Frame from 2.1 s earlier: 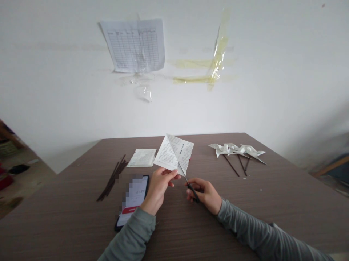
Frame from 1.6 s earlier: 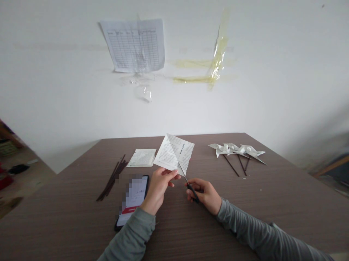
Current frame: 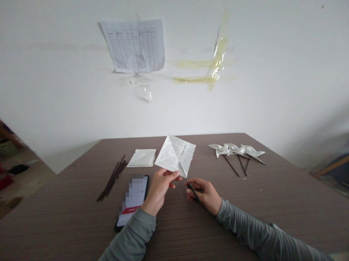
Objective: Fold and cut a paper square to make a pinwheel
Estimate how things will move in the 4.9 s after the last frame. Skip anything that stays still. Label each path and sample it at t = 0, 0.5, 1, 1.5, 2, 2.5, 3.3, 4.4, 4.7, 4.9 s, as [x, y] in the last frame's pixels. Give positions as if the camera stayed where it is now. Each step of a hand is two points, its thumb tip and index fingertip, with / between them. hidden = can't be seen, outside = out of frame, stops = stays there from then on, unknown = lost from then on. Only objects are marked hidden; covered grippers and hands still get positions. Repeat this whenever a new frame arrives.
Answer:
left hand: [183, 171]/[177, 172] [183, 172]/[178, 173] [184, 172]/[178, 173] [184, 173]/[178, 174] [184, 174]/[179, 174] [185, 174]/[179, 174] [187, 174]/[180, 174] [181, 168]/[175, 169] [177, 166]/[172, 169] [171, 165]/[167, 169]

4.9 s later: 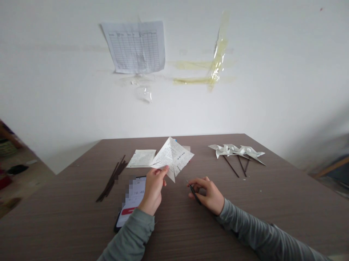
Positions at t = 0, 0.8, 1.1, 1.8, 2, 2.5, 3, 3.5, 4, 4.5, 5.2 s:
printed paper square: [172, 158] [183, 168] [186, 163] [184, 162] [184, 161] [183, 165] [184, 163] [183, 163] [183, 161] [170, 154] [167, 152]
black-handled scissors: [192, 188] [203, 166] [207, 166] [198, 170] [199, 170] [198, 171] [199, 170] [199, 170] [199, 169] [196, 175] [188, 186]
left hand: [171, 166]/[167, 170] [178, 172]/[176, 171] [184, 176]/[179, 174] [178, 169]/[173, 169] [184, 172]/[177, 174] [181, 172]/[176, 175] [185, 174]/[181, 174] [186, 178]/[182, 177] [186, 177]/[182, 176] [176, 168]/[171, 170] [172, 167]/[168, 169]
right hand: [184, 194]/[186, 188] [198, 172]/[200, 167] [198, 169]/[203, 164] [191, 176]/[195, 170] [190, 174]/[195, 169] [191, 177]/[195, 170] [190, 175]/[196, 169] [190, 174]/[196, 168] [190, 173]/[196, 167] [189, 178]/[192, 177] [182, 193]/[186, 191]

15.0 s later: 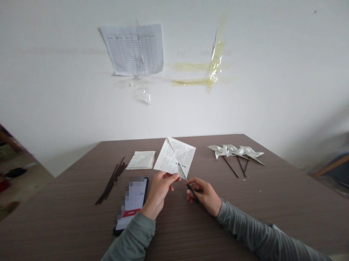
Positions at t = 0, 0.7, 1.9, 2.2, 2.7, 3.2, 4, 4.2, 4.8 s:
printed paper square: [175, 157] [176, 158] [176, 159] [177, 159] [173, 165] [176, 167] [183, 166] [184, 164] [184, 161]
black-handled scissors: [188, 183] [188, 183] [188, 183] [188, 183] [189, 185] [193, 180] [200, 174] [201, 171] [200, 171]
left hand: [180, 174]/[177, 176] [182, 175]/[177, 177] [181, 175]/[177, 177] [182, 174]/[176, 176] [176, 170]/[171, 172] [174, 170]/[173, 170] [177, 169]/[174, 171] [178, 164]/[175, 171] [183, 173]/[178, 176]

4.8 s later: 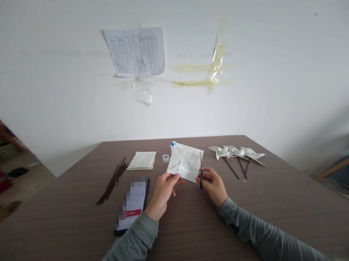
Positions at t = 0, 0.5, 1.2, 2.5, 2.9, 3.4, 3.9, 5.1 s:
printed paper square: [185, 162] [185, 164] [181, 161] [171, 156] [169, 156] stops
black-handled scissors: [201, 172] [200, 172] [199, 173] [190, 189] stops
left hand: [184, 174]/[179, 177] [187, 178]/[182, 175] [184, 177]/[180, 175] [177, 170]/[170, 173] [176, 169]/[169, 173] stops
right hand: [193, 178]/[200, 172] [191, 179]/[198, 172] [190, 178]/[195, 173] [183, 195]/[188, 195] stops

